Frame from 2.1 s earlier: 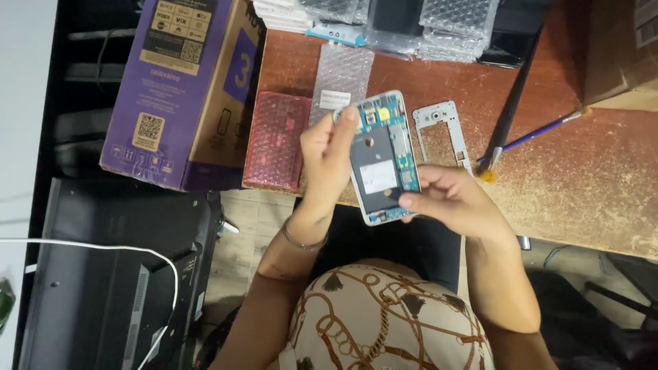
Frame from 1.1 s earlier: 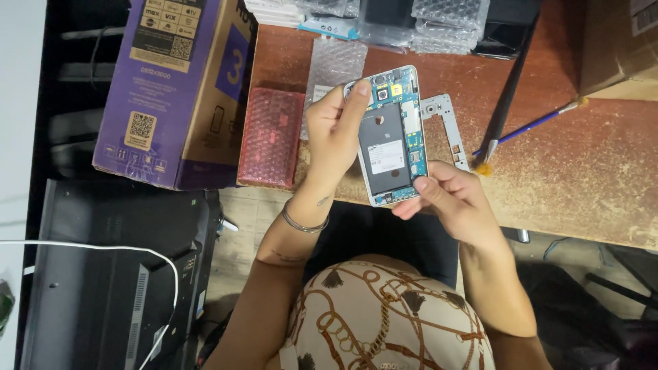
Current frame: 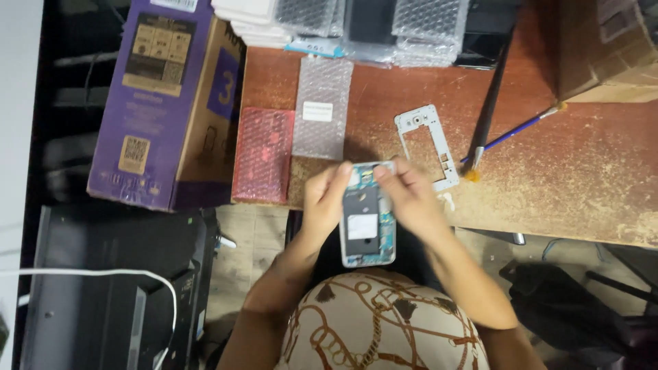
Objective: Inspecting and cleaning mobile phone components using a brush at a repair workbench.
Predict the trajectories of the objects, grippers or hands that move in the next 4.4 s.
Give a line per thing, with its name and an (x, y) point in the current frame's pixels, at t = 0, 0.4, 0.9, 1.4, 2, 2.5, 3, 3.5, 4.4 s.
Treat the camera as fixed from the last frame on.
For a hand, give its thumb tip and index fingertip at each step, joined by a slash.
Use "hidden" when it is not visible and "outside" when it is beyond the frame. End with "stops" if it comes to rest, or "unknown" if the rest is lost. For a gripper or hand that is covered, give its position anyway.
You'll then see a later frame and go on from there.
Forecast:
opened smartphone body: (368, 215) (325, 209) (339, 177) (354, 169) (365, 175) (368, 178) (375, 191) (378, 189) (372, 191)
white phone midframe: (427, 150) (427, 150) (415, 174) (375, 169) (357, 173) (359, 177) (365, 191) (365, 188) (348, 196)
left hand: (344, 164)/(351, 184) (306, 165)/(306, 169) (293, 131)/(343, 128) (311, 160)/(343, 126) (345, 148)/(353, 133) (355, 150)/(358, 150) (377, 172)/(373, 159) (361, 170)/(369, 156) (359, 137)/(368, 142)
right hand: (377, 166)/(380, 186) (366, 191)/(375, 173) (420, 223)/(417, 221) (424, 208)/(433, 204) (400, 206)/(421, 195) (387, 216)/(406, 200) (408, 182)/(412, 147) (413, 160)/(415, 150) (389, 166)/(377, 131)

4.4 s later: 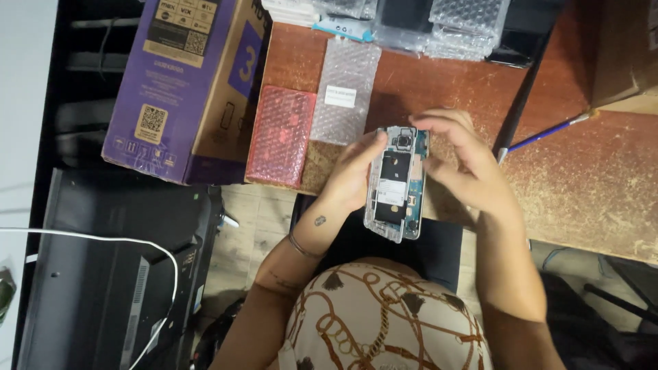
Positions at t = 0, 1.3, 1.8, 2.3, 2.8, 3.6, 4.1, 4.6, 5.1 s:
opened smartphone body: (397, 185) (409, 198) (404, 192) (413, 190) (424, 205) (427, 216) (434, 230) (428, 210) (421, 217)
white phone midframe: (392, 185) (416, 199) (405, 192) (413, 191) (424, 207) (427, 218) (434, 233) (427, 212) (421, 218)
left hand: (390, 128)/(398, 134) (408, 155)/(417, 148) (403, 150)/(398, 125) (408, 156)/(420, 154) (425, 190)/(420, 189) (416, 198)/(418, 195) (428, 215)/(429, 206) (418, 191)/(427, 189) (412, 186)/(417, 188)
right hand: (420, 160)/(413, 123) (401, 148)/(403, 141) (416, 128)/(411, 124) (448, 156)/(445, 153) (462, 191)/(450, 182) (470, 205)/(454, 183) (474, 206)/(464, 195) (467, 191)/(458, 174) (467, 193)/(452, 179)

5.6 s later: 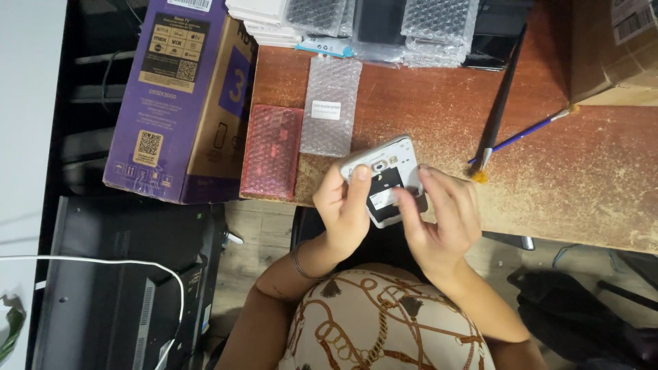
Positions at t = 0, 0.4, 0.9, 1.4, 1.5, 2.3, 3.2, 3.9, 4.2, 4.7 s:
opened smartphone body: (386, 182) (386, 185) (383, 183) (395, 215) (398, 222) (380, 181) (384, 185) (402, 192) (418, 192) (420, 194)
white phone midframe: (386, 183) (386, 186) (383, 184) (395, 217) (398, 224) (380, 182) (384, 187) (402, 194) (418, 194) (420, 197)
left hand: (364, 165)/(373, 160) (365, 166)/(366, 145) (360, 163)/(368, 154) (384, 203)/(385, 197) (387, 208)/(391, 201) (355, 162)/(354, 153) (399, 188)/(394, 175) (382, 195)/(376, 183) (394, 188)/(388, 188) (407, 197)/(407, 178)
right hand: (394, 185)/(419, 172) (400, 181)/(415, 182) (397, 181)/(409, 178) (426, 195)/(417, 187) (436, 197)/(423, 194) (409, 197)/(409, 200) (407, 183)/(409, 181) (444, 192)/(448, 186) (416, 199)/(429, 174) (420, 196)/(428, 188)

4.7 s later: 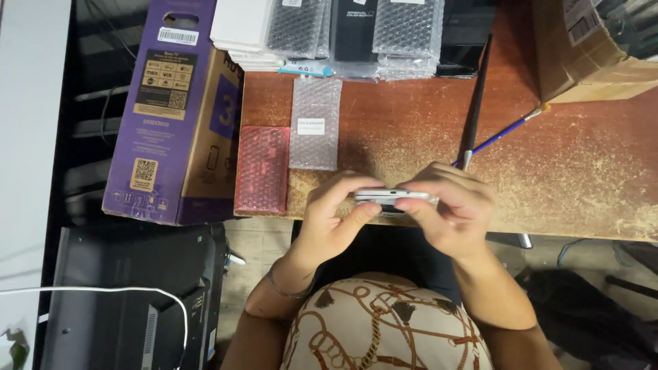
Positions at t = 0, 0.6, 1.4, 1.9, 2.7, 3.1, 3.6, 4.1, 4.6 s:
opened smartphone body: (393, 198) (386, 196) (374, 191) (383, 189) (406, 199) (409, 202) (412, 202) (407, 217) (397, 223)
white phone midframe: (393, 200) (386, 198) (374, 193) (383, 191) (406, 201) (409, 204) (412, 204) (407, 217) (397, 223)
left hand: (381, 202)/(380, 184) (381, 200)/(384, 180) (355, 195)/(349, 187) (381, 189)/(380, 179) (404, 196)/(400, 188) (400, 196)/(391, 200) (387, 190)/(388, 189) (404, 199)/(381, 205) (404, 195)/(401, 183)
right hand: (392, 199)/(399, 192) (385, 192)/(389, 184) (395, 196)/(397, 187) (388, 196)/(398, 173) (403, 197)/(415, 189) (428, 202)/(435, 194) (421, 205)/(439, 174) (416, 203)/(427, 189) (396, 209)/(414, 204)

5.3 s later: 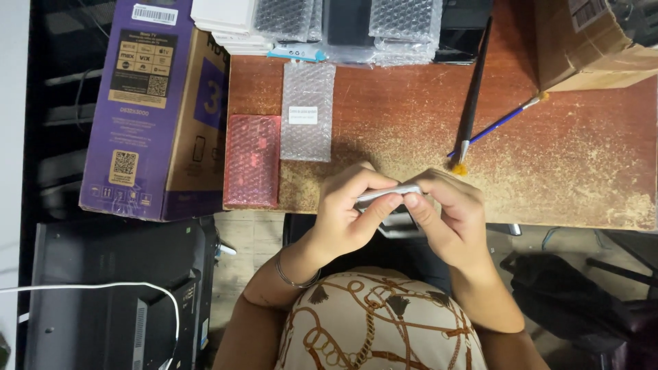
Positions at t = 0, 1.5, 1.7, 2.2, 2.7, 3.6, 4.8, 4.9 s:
opened smartphone body: (393, 206) (349, 161) (347, 162) (350, 176) (355, 183) (371, 203) (364, 187) (362, 185)
white phone midframe: (393, 208) (349, 161) (347, 162) (350, 177) (355, 184) (371, 203) (364, 187) (362, 185)
long black brush with yellow bristles: (473, 98) (473, 98) (473, 98) (473, 98) (473, 98) (473, 98) (481, 107) (516, 124)
left hand: (400, 194)/(397, 188) (285, 151)/(362, 103) (281, 166)/(356, 111) (296, 200)/(359, 131) (301, 211)/(367, 138) (367, 182)/(363, 207) (324, 151)/(388, 159) (319, 154)/(384, 152)
right hand: (403, 195)/(402, 204) (393, 194)/(386, 184) (381, 203)/(388, 200) (365, 216)/(369, 190) (390, 195)/(397, 193) (392, 186)/(393, 180) (474, 120)/(483, 134) (493, 131)/(506, 118)

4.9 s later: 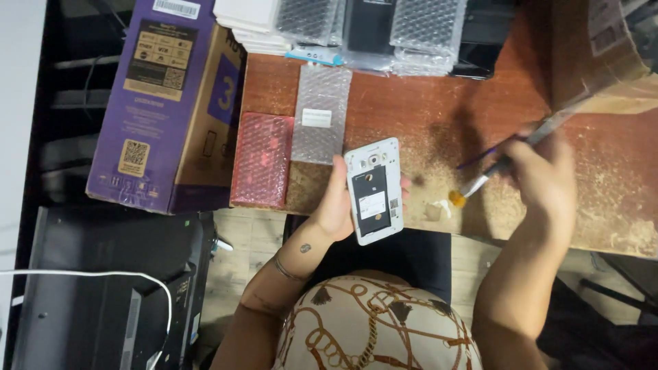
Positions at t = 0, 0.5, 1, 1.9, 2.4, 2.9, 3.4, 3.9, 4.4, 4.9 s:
opened smartphone body: (374, 191) (391, 188) (393, 194) (388, 189) (377, 167) (375, 157) (359, 153) (359, 161) (360, 160) (387, 179)
white phone midframe: (374, 191) (391, 188) (393, 194) (388, 189) (377, 167) (375, 157) (359, 153) (359, 161) (360, 160) (387, 179)
long black brush with yellow bristles: (529, 142) (521, 262) (512, 270) (494, 275) (514, 272) (481, 292) (513, 295) (527, 290) (534, 290) (534, 267)
left hand: (334, 158)/(398, 160) (355, 157)/(420, 181) (350, 164)/(421, 186) (348, 153)/(423, 178) (330, 134)/(410, 145) (320, 132)/(413, 138) (290, 147)/(381, 121) (289, 155)/(384, 132) (292, 155)/(386, 133) (346, 141)/(418, 147)
right hand: (507, 147)/(521, 136) (466, 235)/(494, 237) (448, 238)/(476, 244) (437, 241)/(455, 250) (434, 253)/(446, 252) (431, 272)/(443, 278) (465, 276)/(483, 275) (478, 263)/(489, 272) (481, 259)/(499, 267) (466, 234)/(478, 252)

